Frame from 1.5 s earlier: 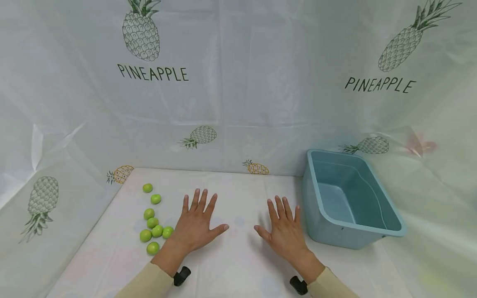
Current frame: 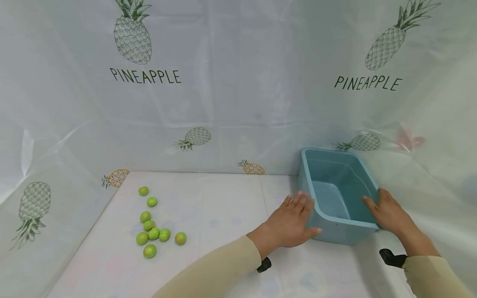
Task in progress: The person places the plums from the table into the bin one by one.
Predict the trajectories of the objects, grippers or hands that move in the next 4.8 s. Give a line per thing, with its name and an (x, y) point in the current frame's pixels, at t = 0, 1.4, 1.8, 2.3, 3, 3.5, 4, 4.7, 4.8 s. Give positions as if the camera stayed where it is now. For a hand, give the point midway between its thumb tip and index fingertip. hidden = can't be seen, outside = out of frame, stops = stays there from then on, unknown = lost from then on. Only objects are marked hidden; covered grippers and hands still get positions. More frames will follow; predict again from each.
light blue plastic bin: (338, 196) (281, 201) (261, 203) (252, 205) (251, 208) stops
left hand: (319, 217) (262, 211) (239, 217) (227, 221) (222, 226) (194, 212) (172, 229) (176, 237) (177, 237)
right hand: (381, 193) (312, 204) (292, 207) (283, 203) (280, 193) stops

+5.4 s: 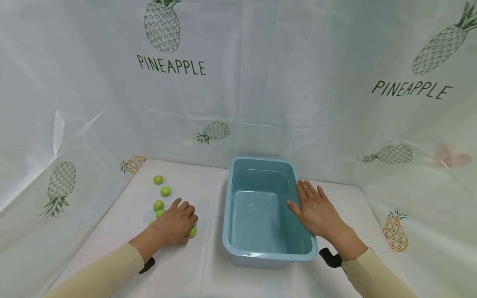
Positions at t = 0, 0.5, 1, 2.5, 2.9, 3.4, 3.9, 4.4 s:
green plum with yellowish blush: (192, 232) (193, 222) (197, 189) (230, 167) (245, 176) (259, 192) (261, 198) (260, 198)
left hand: (188, 232) (191, 222) (191, 190) (226, 169) (240, 180) (257, 194) (261, 202) (260, 202)

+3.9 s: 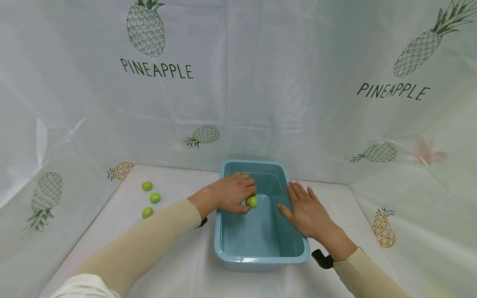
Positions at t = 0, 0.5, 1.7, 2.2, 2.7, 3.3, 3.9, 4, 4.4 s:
green plum with yellowish blush: (252, 201) (251, 201) (247, 222) stops
green plum: (151, 250) (151, 250) (151, 250) (151, 250) (151, 250) (151, 250) (150, 250) (152, 249) (161, 227)
left hand: (252, 205) (251, 205) (249, 197) (217, 179) (167, 200) (155, 248) (149, 250) (150, 247) (155, 229)

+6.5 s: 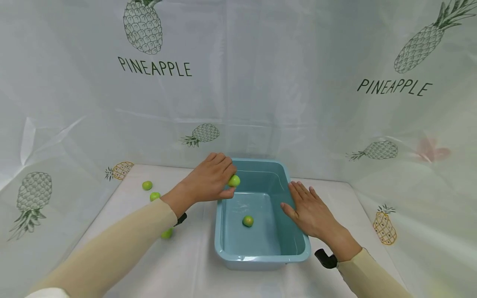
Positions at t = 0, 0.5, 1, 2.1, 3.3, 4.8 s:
green plum: (234, 180) (246, 181) (252, 187) (247, 190) (241, 204) (234, 193)
left hand: (230, 182) (243, 184) (250, 188) (247, 193) (247, 193) (179, 204)

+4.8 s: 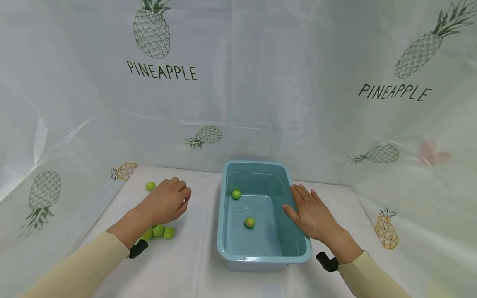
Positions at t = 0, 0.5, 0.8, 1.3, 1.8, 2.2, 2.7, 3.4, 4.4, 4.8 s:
green plum: (169, 233) (171, 233) (172, 233) (178, 227) (185, 195) (186, 186) (190, 171) (199, 165) (230, 165) (243, 175)
left hand: (184, 204) (171, 230) (170, 232) (174, 223) (181, 197) (182, 188) (185, 172) (195, 164) (227, 165) (242, 174)

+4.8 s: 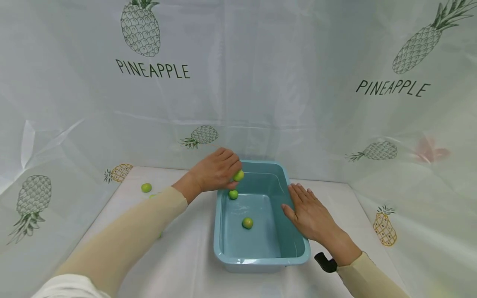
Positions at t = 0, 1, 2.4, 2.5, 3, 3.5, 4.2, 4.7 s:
green plum: (238, 175) (256, 192) (251, 211) stops
left hand: (237, 175) (255, 193) (253, 194) (253, 192) (224, 181) (167, 208) (151, 235) (154, 231)

